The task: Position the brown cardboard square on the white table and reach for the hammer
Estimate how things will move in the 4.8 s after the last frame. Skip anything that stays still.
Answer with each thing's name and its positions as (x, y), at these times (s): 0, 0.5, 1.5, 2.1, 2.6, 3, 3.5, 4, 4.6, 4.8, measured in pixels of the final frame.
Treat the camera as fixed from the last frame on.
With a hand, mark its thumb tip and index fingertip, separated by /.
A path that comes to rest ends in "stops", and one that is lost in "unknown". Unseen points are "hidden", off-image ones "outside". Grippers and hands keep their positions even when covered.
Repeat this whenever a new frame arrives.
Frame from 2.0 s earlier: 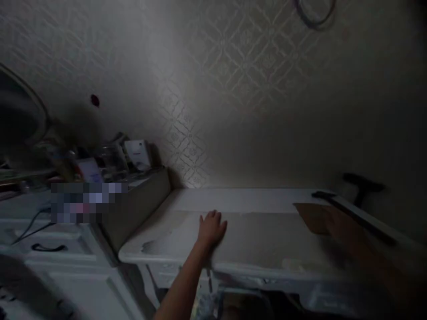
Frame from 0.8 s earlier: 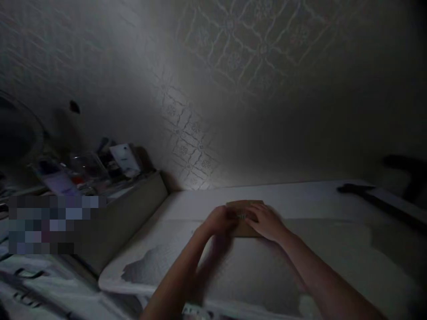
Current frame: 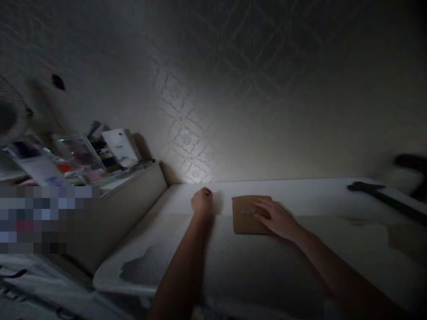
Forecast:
left hand: (211, 193)/(211, 193) (204, 198)/(204, 195) (234, 203)/(233, 203) (212, 197)/(212, 194) (242, 213)/(244, 214) (240, 204)/(240, 204) (212, 198)/(213, 195) (247, 212)/(249, 213) (210, 200)/(210, 198) (225, 198)/(225, 194)

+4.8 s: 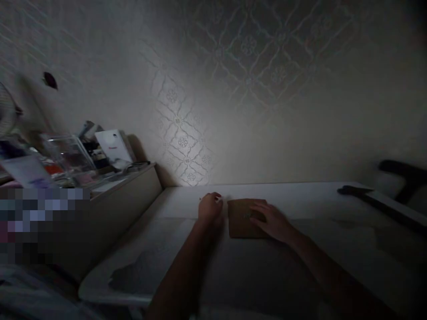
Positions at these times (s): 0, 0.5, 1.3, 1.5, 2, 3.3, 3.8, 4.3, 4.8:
left hand: (221, 202)/(221, 198) (245, 217)/(247, 217) (205, 202)/(205, 201) (230, 204)/(230, 200) (247, 217)/(251, 215) unknown

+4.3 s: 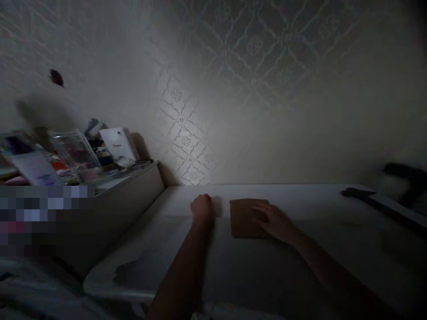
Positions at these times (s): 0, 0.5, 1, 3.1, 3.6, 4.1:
brown cardboard square: (250, 218) (250, 218) (251, 217) (169, 214) (160, 217) (150, 220)
black claw hammer: (384, 207) (384, 207) (384, 207) (384, 207) (384, 207) (301, 203)
left hand: (209, 200)/(210, 201) (233, 201)/(228, 196) (239, 204)/(237, 198) (161, 226)/(170, 212) unknown

